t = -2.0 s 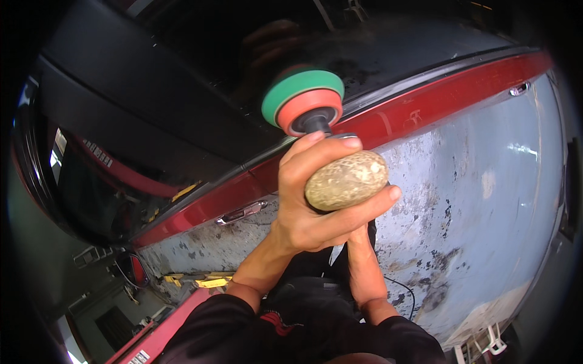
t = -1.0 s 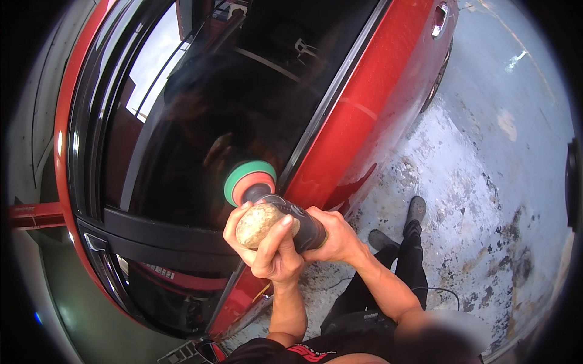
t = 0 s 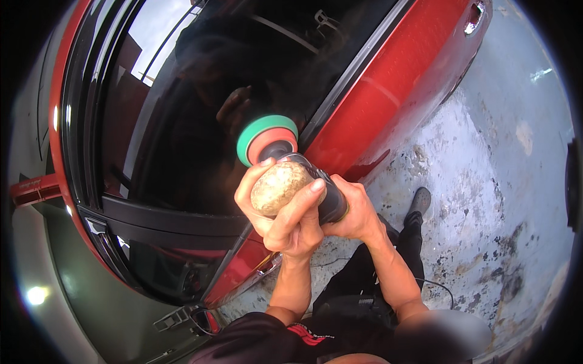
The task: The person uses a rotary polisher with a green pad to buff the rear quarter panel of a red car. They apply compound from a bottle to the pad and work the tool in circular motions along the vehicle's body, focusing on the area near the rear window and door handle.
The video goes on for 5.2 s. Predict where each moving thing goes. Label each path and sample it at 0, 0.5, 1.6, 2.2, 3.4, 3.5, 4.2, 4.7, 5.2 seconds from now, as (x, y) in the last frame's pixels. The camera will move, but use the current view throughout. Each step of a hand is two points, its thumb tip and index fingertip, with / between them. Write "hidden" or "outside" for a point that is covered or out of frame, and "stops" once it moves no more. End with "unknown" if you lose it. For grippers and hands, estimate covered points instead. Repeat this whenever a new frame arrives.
rotary polisher with green pad: (290, 173) (299, 161) (325, 125) (312, 133) (246, 197) (253, 180) (316, 89) (256, 152) (221, 186)
left hand: (317, 190)/(317, 181) (334, 177)/(334, 164) (362, 148)/(375, 126) (348, 158)/(360, 142) (263, 219)/(249, 216) (272, 202)/(263, 193) (357, 124)/(349, 88) (277, 195)/(245, 177) (232, 224)/(202, 219)
right hand: (315, 223)/(320, 188) (320, 217)/(326, 178) (332, 189)/(338, 150) (323, 195)/(329, 156) (289, 240)/(287, 203) (294, 227)/(297, 190) (340, 170)/(342, 136) (295, 210)/(292, 183) (266, 228)/(262, 196)

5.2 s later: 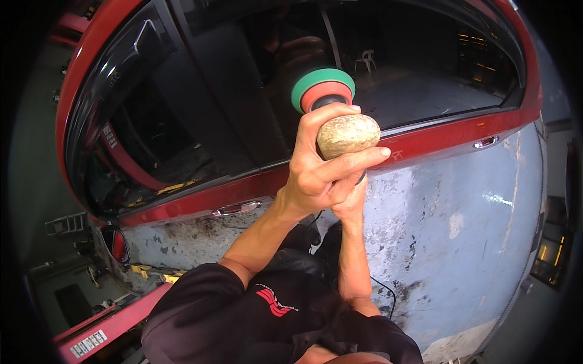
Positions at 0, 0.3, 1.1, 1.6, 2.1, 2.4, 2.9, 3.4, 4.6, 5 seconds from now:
rotary polisher with green pad: (339, 126) (327, 123) (356, 102) (403, 97) (415, 92) (393, 90) (353, 90) (313, 101) (389, 86) (314, 103)
left hand: (362, 162)/(383, 151) (351, 159)/(372, 146) (391, 124)/(410, 118) (433, 125)/(456, 118) (444, 126)/(467, 118) (426, 124)/(450, 115) (391, 125)/(411, 113) (353, 122)/(369, 110) (423, 115)/(446, 109) (354, 123)/(364, 111)
right hand: (323, 175)/(334, 150) (309, 179)/(325, 145) (330, 165)/(350, 138) (371, 157)/(385, 127) (378, 154)/(388, 130) (358, 156)/(372, 122) (323, 162)/(342, 123) (301, 169)/(324, 142) (353, 155)/(366, 128) (307, 172)/(325, 141)

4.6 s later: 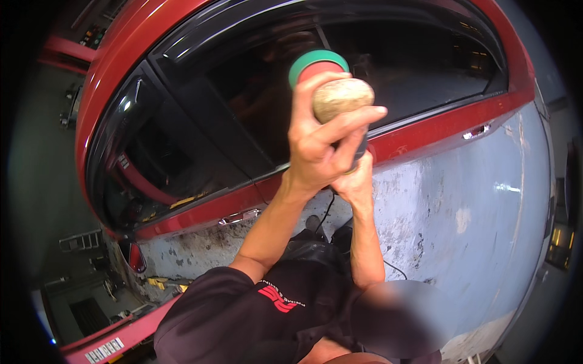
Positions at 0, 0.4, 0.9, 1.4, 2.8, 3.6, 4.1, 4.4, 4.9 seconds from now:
rotary polisher with green pad: (337, 98) (272, 126) (371, 97) (354, 104) (390, 259) (377, 244) (365, 240) (362, 235) (380, 231)
left hand: (364, 121)/(379, 112) (295, 139)/(297, 131) (391, 124)/(411, 117) (373, 132)/(392, 124) unknown
right hand: (319, 163)/(332, 137) (281, 181)/(295, 153) (344, 160)/(353, 142) (328, 164)/(338, 144) (360, 257)/(373, 248) (349, 248)/(360, 239) (334, 247)/(353, 239) (333, 246)/(350, 233) (358, 243)/(367, 231)

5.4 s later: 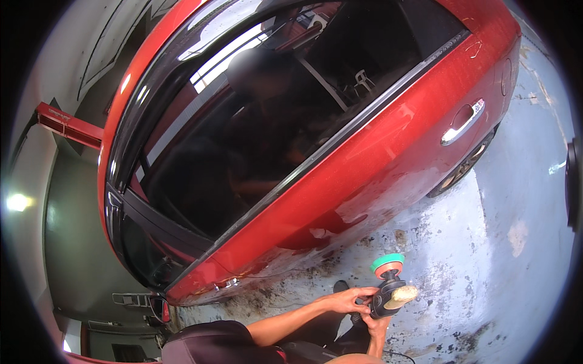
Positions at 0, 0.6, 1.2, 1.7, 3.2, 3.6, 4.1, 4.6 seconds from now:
rotary polisher with green pad: (390, 291) (384, 296) (363, 289) (298, 318) hidden outside outside outside
left hand: (368, 312)/(381, 295) (371, 317)/(382, 297) (355, 322)/(363, 292) (309, 350)/(305, 306) outside outside outside outside
right hand: (361, 311)/(372, 297) (364, 317)/(372, 299) (350, 318)/(358, 291) (309, 346)/(295, 317) (369, 285)/(370, 284) (369, 297)/(375, 295) (361, 344)/(370, 338) (359, 354)/(367, 340)

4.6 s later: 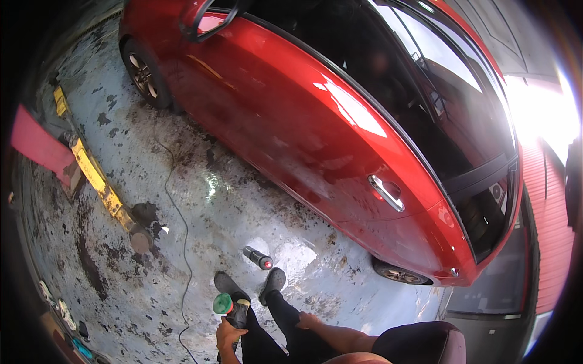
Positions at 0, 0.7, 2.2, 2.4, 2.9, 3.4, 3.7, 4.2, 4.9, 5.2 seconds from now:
rotary polisher with green pad: (236, 312) (229, 320) (252, 318) (274, 312) (370, 312) (419, 313) (429, 307) (435, 295) (424, 294) (407, 299)
black compound bottle with red nozzle: (258, 258) (258, 258) (326, 278) (406, 295) (500, 317) (510, 311) (499, 303) (498, 300) (485, 310) (436, 328)
left hand: (249, 332)/(226, 321) (241, 336)/(223, 326) (258, 330)/(245, 310) (279, 327)/(273, 304) (356, 327)/(368, 302) (410, 318)/(426, 302) (421, 312)/(436, 296) (427, 297)/(441, 284) (416, 296)/(428, 281) (400, 302)/(409, 287)
right hand: (294, 326)/(302, 316) (292, 307)/(299, 304) (343, 289)/(316, 287) (410, 315)/(383, 291) (495, 318)/(493, 301) (506, 308)/(508, 302) (497, 299)/(497, 295) (499, 296)/(497, 292) (485, 310)/(481, 305) (441, 332)/(432, 325)

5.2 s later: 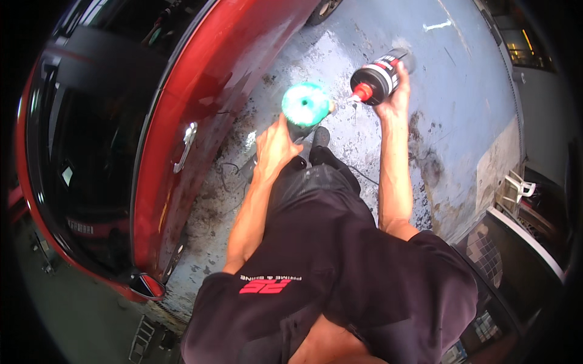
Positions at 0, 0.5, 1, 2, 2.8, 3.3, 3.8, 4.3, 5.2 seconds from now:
rotary polisher with green pad: (301, 126) (298, 159) (314, 151) (173, 22) (161, 34) outside (175, 17) (160, 32) outside
black compound bottle with red nozzle: (381, 77) (339, 130) (332, 121) (332, 121) (332, 121) (332, 121) (332, 121) (332, 121) hidden
left hand: (297, 144)/(284, 122) (304, 169)/(294, 167) (322, 162)/(310, 155) (156, 59)/(179, 32) (200, 32)/(182, 22) outside (196, 22)/(176, 15) (191, 26)/(178, 22) (229, 6)/outside
right hand: (400, 64)/(382, 62) (341, 125)/(336, 130) (349, 118)/(355, 125) (188, 79)/(184, 64) (195, 66)/(183, 38) (215, 50)/(208, 35) (197, 70)/(193, 63) (184, 65)/(178, 48) (220, 54)/(216, 41)

